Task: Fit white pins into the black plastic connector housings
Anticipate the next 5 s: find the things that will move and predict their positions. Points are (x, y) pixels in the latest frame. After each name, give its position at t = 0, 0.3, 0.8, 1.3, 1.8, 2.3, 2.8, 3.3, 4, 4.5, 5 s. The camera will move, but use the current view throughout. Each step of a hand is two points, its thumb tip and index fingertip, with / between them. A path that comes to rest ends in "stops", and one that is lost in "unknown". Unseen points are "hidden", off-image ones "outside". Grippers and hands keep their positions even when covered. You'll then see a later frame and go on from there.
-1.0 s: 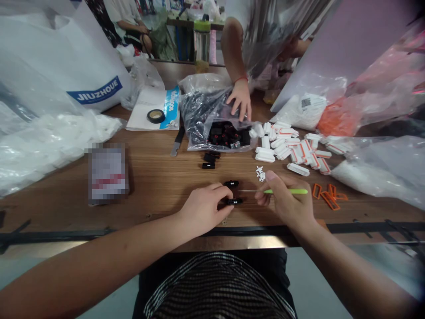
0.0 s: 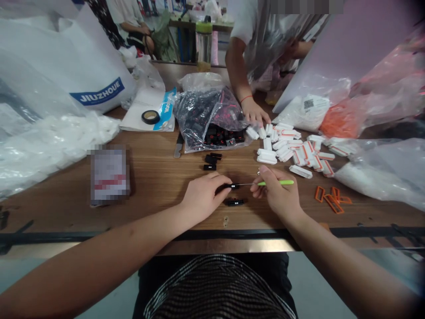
green-handled pick tool: (270, 183) (268, 183) (267, 183) (264, 183) (266, 184) (264, 183) (320, 192) (322, 200) (309, 195) stops
black connector housing: (234, 202) (234, 202) (234, 202) (234, 202) (234, 202) (234, 202) (234, 202) (220, 187) hidden hidden hidden
black connector housing: (231, 187) (232, 186) (231, 186) (231, 186) (232, 186) (232, 186) (231, 187) (219, 182) hidden hidden hidden
handful of black connector housings: hidden hidden hidden hidden hidden hidden hidden hidden (236, 132) (230, 133) (240, 152)
left hand: (229, 189)/(231, 186) (229, 189)/(231, 186) (229, 189)/(231, 186) (229, 189)/(231, 186) (229, 188)/(231, 186) (229, 189)/(231, 186) (242, 207)/(237, 181) (224, 190)/(224, 181) (240, 140)/(233, 122) (228, 138)/(226, 124) (239, 156)/(238, 141)
right hand: (259, 167)/(254, 184) (258, 167)/(253, 184) (257, 165)/(252, 183) (254, 167)/(250, 185) (257, 168)/(252, 186) (254, 166)/(250, 184) (302, 169)/(290, 188) (310, 195)/(304, 192) (313, 195)/(296, 185) stops

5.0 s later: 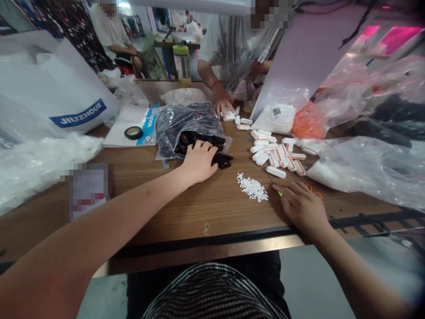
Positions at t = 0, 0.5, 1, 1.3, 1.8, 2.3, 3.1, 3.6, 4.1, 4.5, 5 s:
handful of black connector housings: (220, 159) (226, 161) (211, 165) stops
black connector housing: hidden hidden (221, 197) (216, 209) stops
black connector housing: (183, 184) (183, 184) (183, 184) (183, 184) (183, 184) (183, 184) (183, 184) (183, 184) (177, 186) (158, 192) (158, 192)
left hand: (217, 163)/(217, 150) (232, 159)/(233, 157) (223, 197)/(225, 193) (218, 213)/(218, 205) (216, 214)/(216, 212) stops
right hand: (284, 193)/(274, 187) (285, 194)/(274, 187) (283, 192)/(276, 182) (246, 209)/(242, 205) (223, 213)/(221, 210) (271, 195)/(270, 198) (271, 196)/(272, 201) (214, 189)/(207, 174) (186, 186)/(179, 176) (190, 166)/(185, 167) (186, 173)/(182, 169)

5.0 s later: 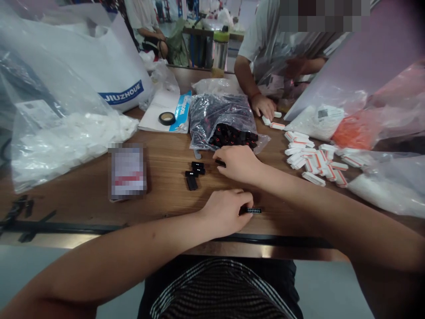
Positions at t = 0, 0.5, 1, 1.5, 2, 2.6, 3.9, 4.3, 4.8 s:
black connector housing: (220, 163) (215, 169) (212, 166) (197, 167) hidden hidden hidden hidden hidden
right hand: (220, 166)/(215, 161) (217, 164)/(211, 163) (216, 166)/(212, 167) (205, 166)/(199, 163) (190, 188)/(191, 183) (209, 174)/(203, 173) (304, 189)/(306, 193) (311, 209)/(309, 214) (316, 210)/(307, 208)

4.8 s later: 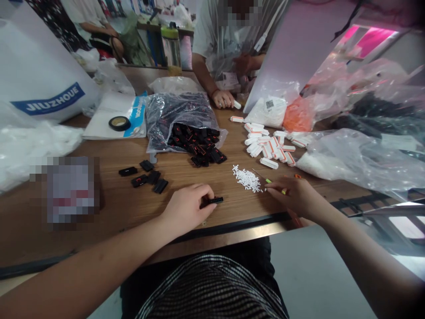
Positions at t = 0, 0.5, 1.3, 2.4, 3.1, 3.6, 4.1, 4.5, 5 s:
right hand: (270, 190)/(264, 190) (267, 189)/(267, 193) (220, 200)/(220, 202) (250, 192)/(246, 191) (268, 191)/(266, 190) (265, 191)/(268, 194) (226, 200)/(227, 202) (222, 199)/(223, 201) (218, 199)/(219, 202)

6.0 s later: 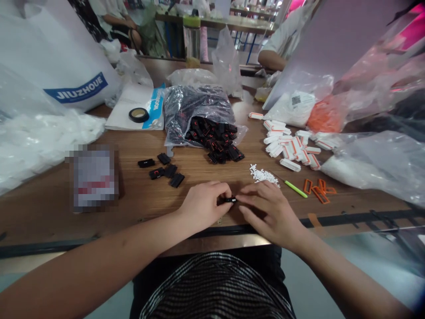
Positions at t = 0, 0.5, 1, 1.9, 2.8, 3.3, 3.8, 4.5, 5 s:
green-handled pick tool: (292, 186) (292, 186) (319, 164) (269, 186) (265, 186) (264, 190) (268, 191) (265, 190) (262, 196)
right hand: (249, 204)/(241, 197) (298, 187)/(297, 186) (308, 168)/(305, 167) (267, 169)/(262, 188) (263, 171)/(259, 189) (260, 177)/(258, 195) (265, 178)/(260, 194) (264, 176)/(258, 195) (258, 186)/(256, 201)

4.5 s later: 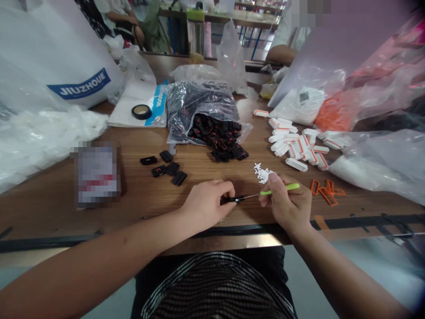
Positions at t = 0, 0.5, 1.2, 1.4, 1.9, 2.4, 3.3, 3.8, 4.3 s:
green-handled pick tool: (271, 191) (268, 196) (342, 186) hidden hidden hidden (318, 200) stops
black connector housing: (234, 199) (234, 199) (233, 199) (225, 197) (206, 185) (179, 181) stops
black connector housing: hidden hidden hidden hidden (238, 152) (241, 154) (233, 195) (229, 196) (230, 198)
left hand: (233, 203)/(231, 201) (233, 203)/(231, 201) (231, 204)/(237, 197) (222, 199)/(226, 195) (207, 187)/(207, 184) (179, 183)/(181, 178) (230, 198)/(229, 195) (227, 200)/(225, 199) (227, 201)/(224, 200)
right hand: (270, 176)/(264, 195) (263, 186)/(261, 201) (315, 176)/(310, 178) (303, 189)/(302, 185) (238, 156)/(237, 146) (246, 164)/(240, 147) (240, 200)/(236, 197) (288, 184)/(285, 186) unknown

